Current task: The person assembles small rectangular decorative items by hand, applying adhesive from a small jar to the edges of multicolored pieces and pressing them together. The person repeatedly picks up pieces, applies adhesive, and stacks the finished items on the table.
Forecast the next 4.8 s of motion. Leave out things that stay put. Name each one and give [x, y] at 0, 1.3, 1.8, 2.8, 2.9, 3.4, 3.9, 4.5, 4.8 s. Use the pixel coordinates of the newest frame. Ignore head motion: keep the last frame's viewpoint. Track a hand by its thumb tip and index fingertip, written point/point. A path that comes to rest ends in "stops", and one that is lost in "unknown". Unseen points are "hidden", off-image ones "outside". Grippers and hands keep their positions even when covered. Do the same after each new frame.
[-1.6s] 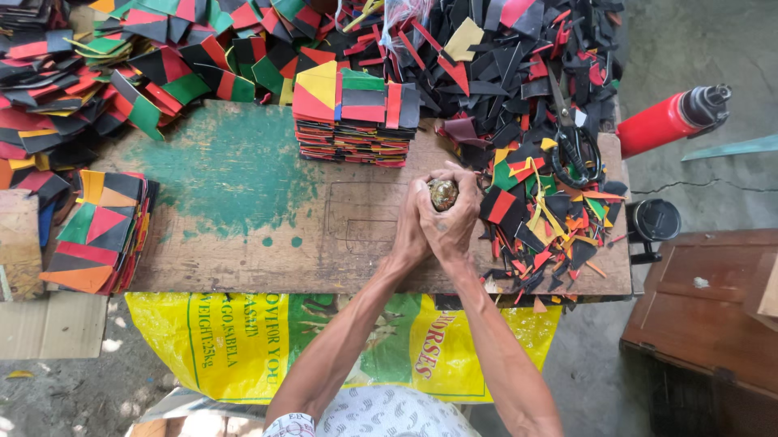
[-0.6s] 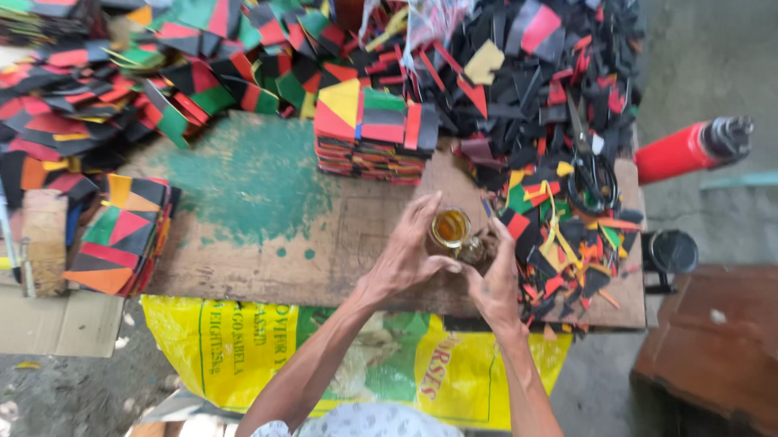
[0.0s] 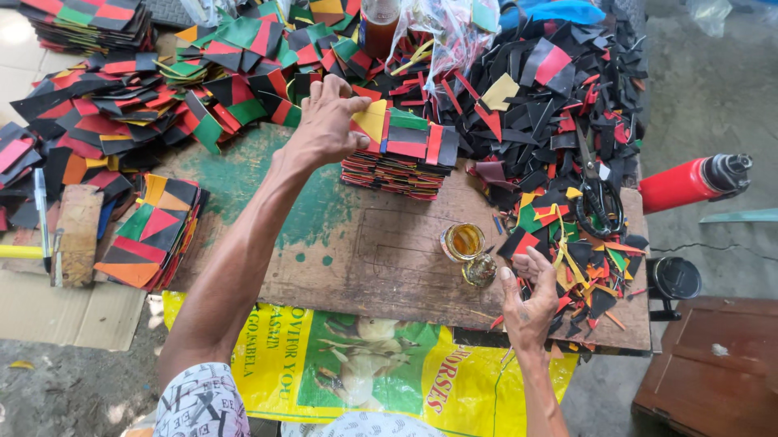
red and yellow pointed leather piece: [368, 124] [342, 219] [354, 247] [378, 288] [395, 277] [444, 221] [441, 221] [403, 288] [408, 291]
left hand: [363, 148]/[366, 101] [330, 220]/[331, 214] [332, 279]/[347, 248] [378, 300]/[384, 278] [399, 289]/[400, 262] [477, 264]/[450, 216] [475, 272]/[447, 214] [398, 298]/[418, 270] [404, 300]/[421, 269]
right hand: [503, 270]/[529, 250] [487, 274]/[462, 255] [490, 275]/[459, 253] [499, 275]/[475, 262] [498, 275]/[475, 260] [496, 270]/[478, 254] [513, 260]/[488, 256] [443, 300]/[453, 270] [442, 299]/[448, 273]

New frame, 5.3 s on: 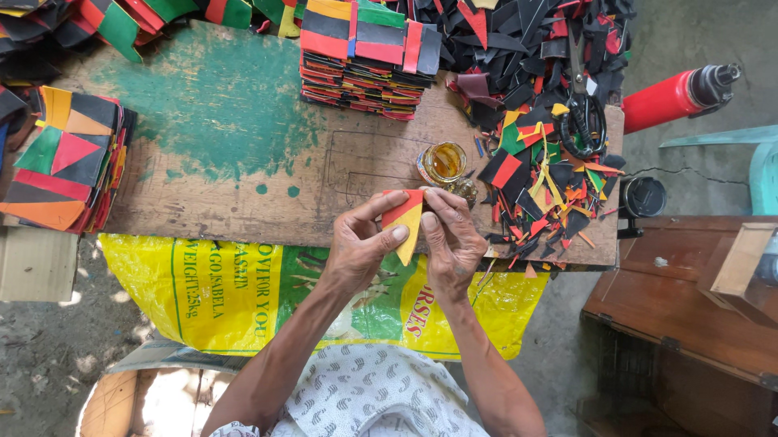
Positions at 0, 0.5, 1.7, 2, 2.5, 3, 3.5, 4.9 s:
red and yellow pointed leather piece: [405, 221] [403, 220] [392, 214] [334, 164] [379, 153] stops
thin red and blue leather strip: [353, 29] [353, 29] [353, 29] [353, 29] [353, 29] [353, 29] [353, 29] [375, 127]
left hand: [404, 236]/[404, 198] [403, 232]/[404, 196] [397, 229]/[393, 187] [338, 172]/[333, 138] [377, 156]/[377, 127] [378, 122]/[370, 106] [352, 54]/outside [371, 122]/[359, 119]
right hand: [426, 215]/[427, 193] [425, 218]/[426, 194] [420, 232]/[414, 201] [469, 200]/[464, 184] [473, 184]/[456, 178] [476, 177]/[462, 174] [478, 180]/[461, 175] [478, 185]/[451, 178]

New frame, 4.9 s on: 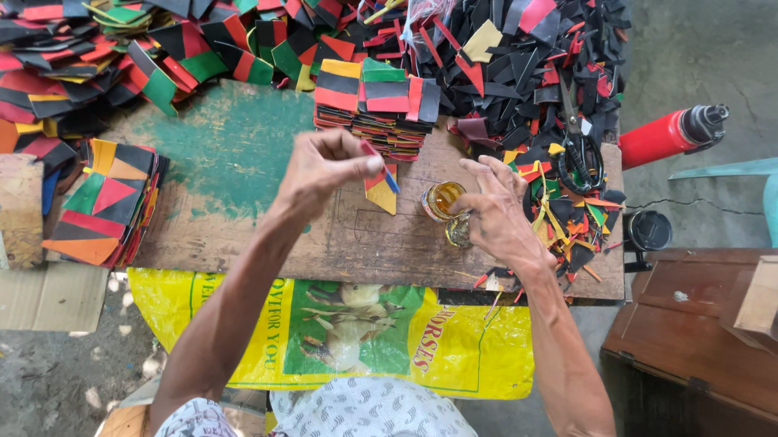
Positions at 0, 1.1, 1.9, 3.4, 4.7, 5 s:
thin red and blue leather strip: [382, 169] [408, 244] [416, 247] [406, 234] [401, 231] [384, 227]
left hand: [377, 164]/[368, 161] [399, 261]/[404, 231] [408, 266]/[411, 236] [402, 256]/[403, 223] [398, 251]/[397, 219] [386, 247]/[381, 222]
right hand: [478, 219]/[453, 213] [412, 254]/[417, 224] [424, 251]/[423, 222] [435, 271]/[417, 257] [443, 273]/[420, 261] [482, 222]/[460, 213]

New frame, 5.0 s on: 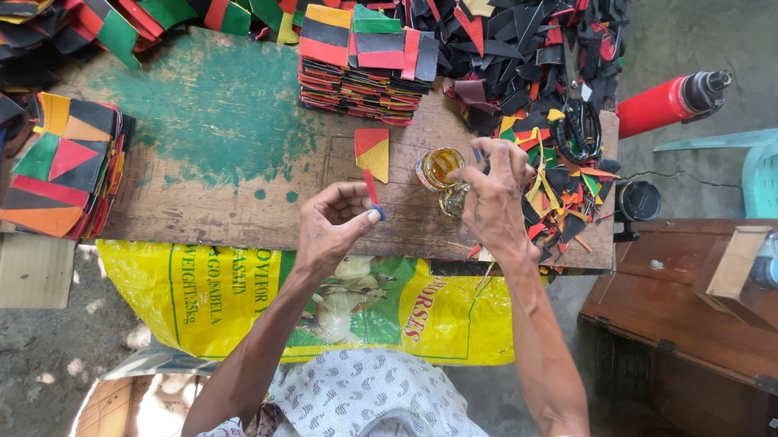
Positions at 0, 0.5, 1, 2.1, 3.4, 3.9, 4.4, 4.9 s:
thin red and blue leather strip: [373, 194] [369, 206] [368, 218] [390, 221] [389, 215] [383, 209] [380, 203] [397, 223]
left hand: [376, 215]/[370, 188] [357, 216]/[359, 188] [361, 217]/[354, 172] [388, 230]/[387, 195] [388, 230]/[388, 190] [383, 224]/[381, 183] [379, 218]/[374, 178] [393, 234]/[393, 194]
right hand: [476, 188]/[454, 179] [473, 200]/[446, 174] [477, 188]/[454, 182] [398, 231]/[401, 196] [402, 246]/[397, 225] [392, 257]/[391, 226] [397, 258]/[391, 236] [409, 239]/[405, 191]

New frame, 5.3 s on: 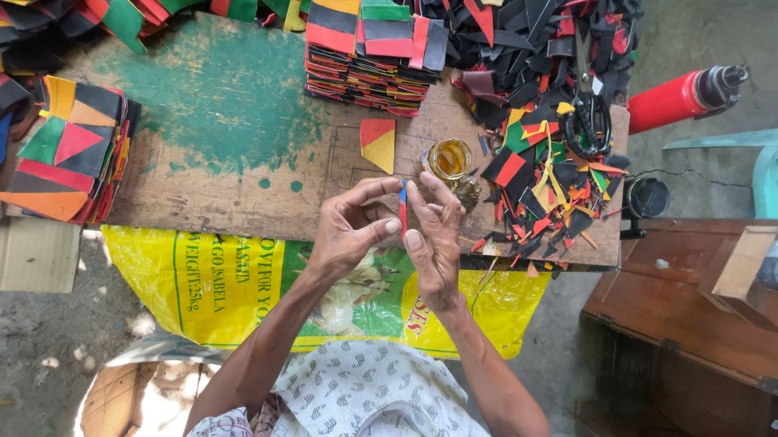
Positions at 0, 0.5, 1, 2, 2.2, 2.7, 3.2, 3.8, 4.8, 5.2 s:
thin red and blue leather strip: [404, 210] [387, 198] [392, 155] [395, 153] [392, 141] stops
yellow, black and red striped leather piece: [332, 22] [332, 22] [332, 22] [332, 22] [332, 22] [332, 22] hidden hidden [331, 173] [357, 197]
left hand: [397, 226]/[398, 186] [387, 211]/[378, 172] [385, 157]/[392, 125] [375, 152]/[392, 124] [378, 146]/[392, 121] [392, 132]/[392, 113] outside [393, 59]/outside [332, 162]/[331, 150] [342, 151]/[366, 172]
right hand: [410, 240]/[410, 190] [397, 260]/[398, 220] [404, 220]/[397, 205] [397, 220]/[394, 193] [397, 220]/[395, 193] [423, 223]/[418, 214] [494, 173]/[495, 159] [482, 179]/[471, 146] [481, 188]/[454, 172] [479, 183]/[455, 173]

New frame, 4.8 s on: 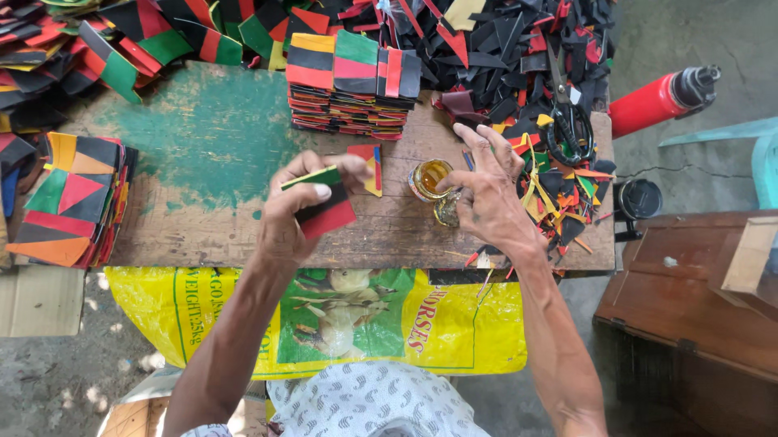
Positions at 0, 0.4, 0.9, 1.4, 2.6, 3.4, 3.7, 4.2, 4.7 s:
yellow, black and red striped leather piece: [321, 203] [350, 222] [378, 220] [391, 225] [389, 220] [382, 211] [379, 208] stops
left hand: [319, 193]/[318, 181] [332, 182]/[356, 198] [366, 221]/[365, 207] [384, 232]/[387, 209] [385, 230]/[386, 203] [387, 227]/[379, 195] [387, 224]/[377, 193] stops
right hand: [468, 206]/[441, 193] [467, 201]/[443, 193] [465, 203]/[441, 195] [411, 233]/[417, 203] [414, 243]/[410, 211] [414, 248]/[403, 228] [420, 250]/[405, 238] [413, 251]/[405, 221] [415, 253]/[398, 234]

